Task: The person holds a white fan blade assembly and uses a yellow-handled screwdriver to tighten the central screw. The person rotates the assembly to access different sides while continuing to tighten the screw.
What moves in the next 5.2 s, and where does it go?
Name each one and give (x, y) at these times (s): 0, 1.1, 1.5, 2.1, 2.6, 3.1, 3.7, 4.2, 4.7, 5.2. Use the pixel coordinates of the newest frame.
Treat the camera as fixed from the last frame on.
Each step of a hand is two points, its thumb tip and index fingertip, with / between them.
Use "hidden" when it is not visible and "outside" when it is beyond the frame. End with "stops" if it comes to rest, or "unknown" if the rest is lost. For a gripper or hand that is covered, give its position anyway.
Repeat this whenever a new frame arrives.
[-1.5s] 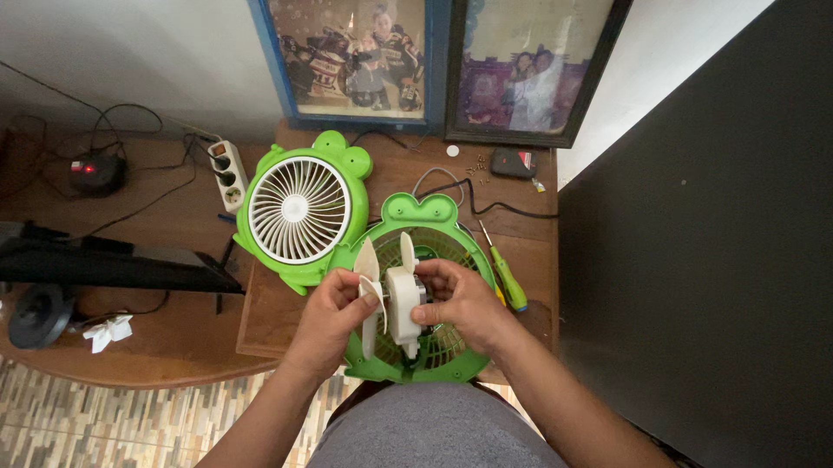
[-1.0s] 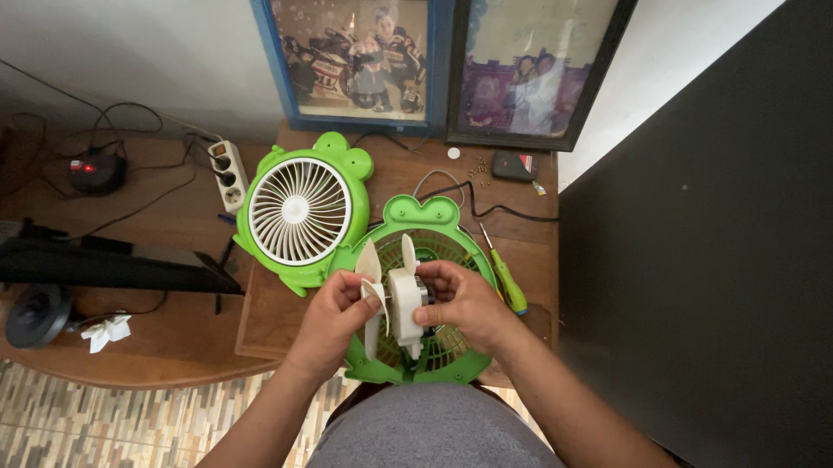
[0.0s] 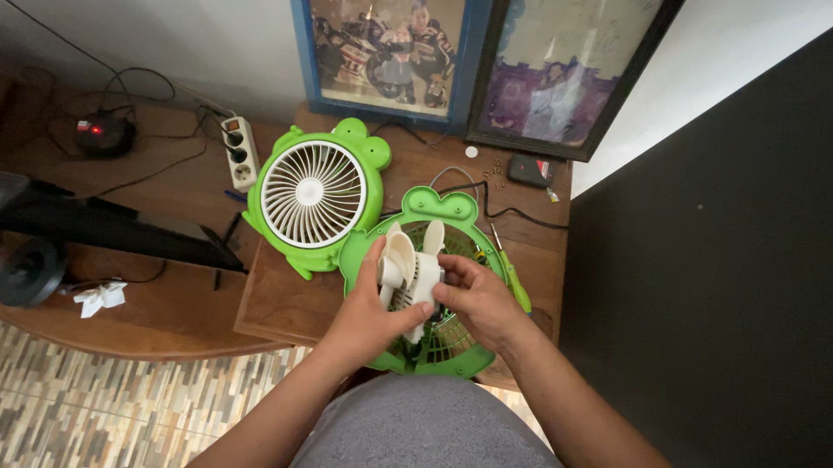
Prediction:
white fan blade and motor assembly: (410, 278) (406, 277) (402, 278) (401, 282) (409, 272) (419, 275) (430, 276) (415, 283) (399, 267) (406, 268)
left hand: (429, 309)/(379, 236) (411, 298)/(381, 247) (404, 296)/(377, 250) (400, 300)/(384, 252) (425, 310)/(382, 244) (422, 301)/(378, 237) (395, 280)/(414, 270) (399, 287)/(415, 270) (382, 268)/(407, 252) (386, 271)/(412, 255)
right hand: (438, 288)/(432, 261) (438, 279)/(428, 257) (436, 274)/(425, 256) (429, 280)/(426, 254) (438, 274)/(423, 256) (448, 272)/(428, 261) (466, 263)/(440, 250) (450, 273)/(435, 268) (456, 269)/(452, 262) (522, 302)/(541, 290)

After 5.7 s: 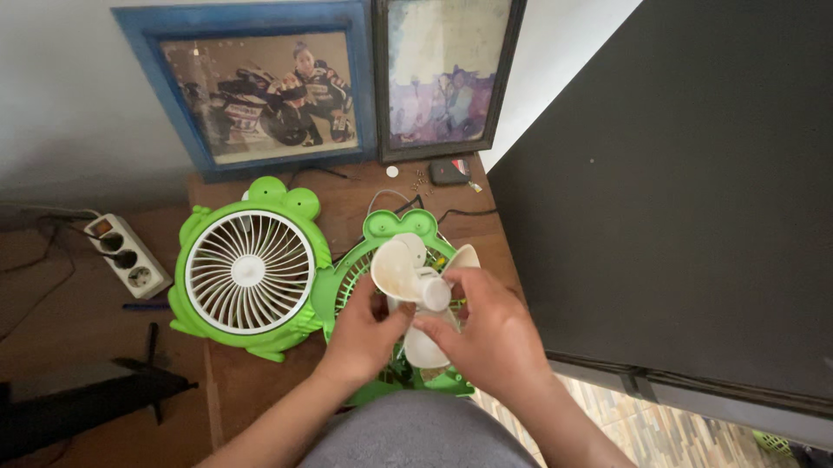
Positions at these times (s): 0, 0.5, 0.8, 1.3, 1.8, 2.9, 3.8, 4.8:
white fan blade and motor assembly: (424, 291) (433, 292) (435, 290) (443, 296) (449, 297) (449, 279) stops
left hand: (413, 304)/(404, 276) (427, 305)/(399, 274) (417, 307)/(406, 277) (423, 325)/(404, 278) (434, 328)/(407, 272) (430, 283)/(421, 248) (442, 292)/(419, 253) (450, 316)/(425, 261)
right hand: (421, 322)/(446, 278) (441, 307)/(464, 285) (449, 297)/(468, 277) (466, 293)/(476, 277) (473, 294)/(480, 280) (475, 269)/(462, 261) (465, 295)/(463, 266) (467, 300)/(464, 274)

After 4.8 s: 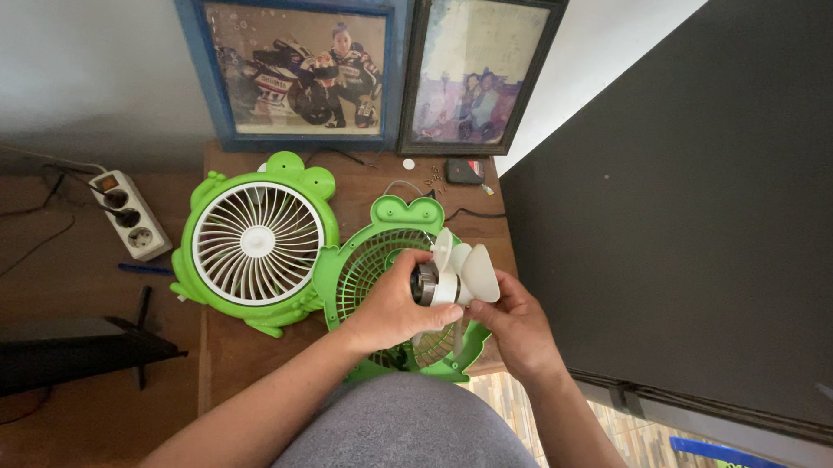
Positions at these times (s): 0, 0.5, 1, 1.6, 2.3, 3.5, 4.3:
white fan blade and motor assembly: (453, 282) (439, 280) (437, 283) (439, 282) (440, 283) (400, 252) (404, 250)
green-handled screwdriver: hidden hidden hidden hidden hidden (480, 271) (541, 307)
left hand: (456, 315)/(434, 260) (444, 302)/(431, 255) (440, 297)/(431, 258) (443, 299)/(433, 259) (443, 299)/(431, 258) (362, 222)/(393, 223) (366, 221)/(402, 220)
right hand: (472, 303)/(470, 277) (459, 300)/(458, 275) (458, 300)/(459, 276) (458, 298)/(458, 274) (458, 298)/(461, 272) (492, 285)/(506, 269) (545, 330)/(546, 312)

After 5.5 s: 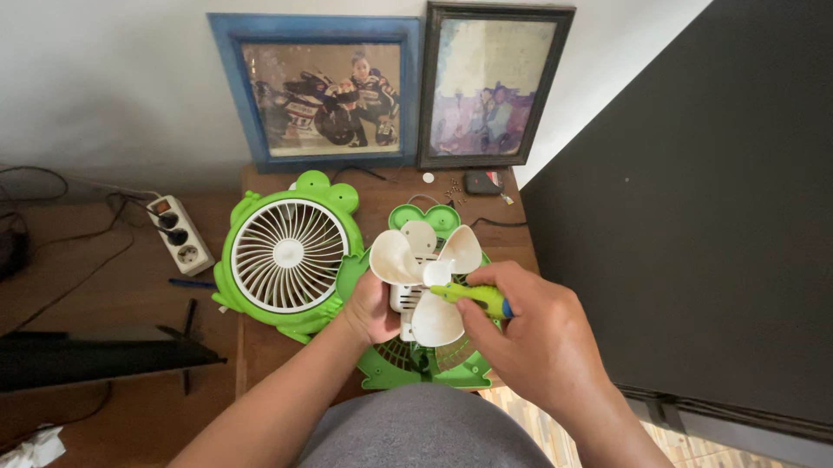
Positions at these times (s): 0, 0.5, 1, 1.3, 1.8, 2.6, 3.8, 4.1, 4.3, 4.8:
green-handled screwdriver: (471, 296) (447, 283) (448, 273) (534, 275) (553, 285) (520, 276) stops
yellow and black screwdriver: (482, 294) (482, 294) (482, 294) (482, 294) (482, 294) (482, 294) (599, 308) (541, 312) (520, 310) (504, 310)
left hand: (404, 250)/(438, 258) (403, 250)/(440, 258) (400, 247)/(436, 256) (394, 249)/(424, 256) (388, 247)/(424, 256) (383, 240)/(413, 240) (398, 242)/(429, 246) (408, 243)/(436, 252) (407, 244)/(438, 256) (410, 248)/(441, 260)
right hand: (463, 306)/(474, 280) (445, 289)/(458, 271) (462, 270)/(476, 267) (572, 262)/(557, 270) (532, 306)/(534, 296) (498, 308)/(491, 279) (665, 310)/(630, 299) (582, 313)/(567, 295) (547, 311)/(542, 294) (528, 308)/(525, 293)

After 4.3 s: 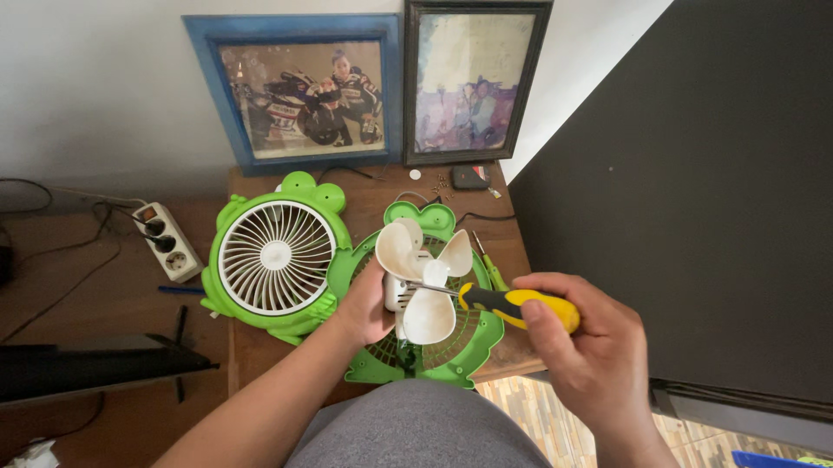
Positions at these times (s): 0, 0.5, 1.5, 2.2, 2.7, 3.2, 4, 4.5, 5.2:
yellow and black screwdriver: (500, 302) (484, 302) (459, 284) (453, 282) (448, 285) (451, 285) (446, 287) (447, 293) (537, 260)
left hand: (393, 244)/(425, 254) (396, 247)/(428, 257) (392, 247)/(427, 262) (386, 245)/(422, 258) (386, 248)/(420, 259) (386, 247)/(423, 259) (387, 251)/(419, 258) (396, 254)/(425, 259) (414, 271)/(423, 257)
right hand: (529, 303)/(524, 286) (510, 300)/(508, 285) (491, 307)/(493, 250) (470, 293)/(484, 233) (473, 310)/(478, 258) (473, 308)/(498, 237) (468, 316)/(478, 261) (454, 315)/(470, 254) (571, 253)/(584, 232)

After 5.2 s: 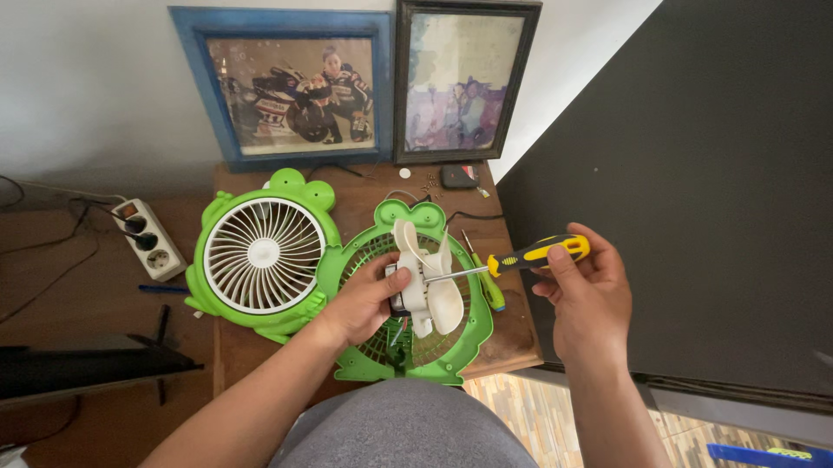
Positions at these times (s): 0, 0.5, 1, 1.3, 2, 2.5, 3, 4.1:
yellow and black screwdriver: (525, 259) (525, 260) (528, 263) (528, 266) (525, 269) (528, 279) (528, 282) (508, 322)
left hand: (403, 270)/(412, 257) (404, 273)/(415, 258) (404, 276)/(415, 260) (403, 275)/(414, 258) (402, 276)/(410, 259) (401, 279)/(410, 259) (402, 279)/(410, 261) (416, 289)/(419, 268)
right hand: (558, 252)/(570, 232) (558, 258)/(576, 222) (569, 256)/(573, 231) (567, 262)/(570, 240) (569, 267)/(568, 234) (558, 264)/(553, 258) (559, 280)/(567, 255) (512, 340)/(517, 320)

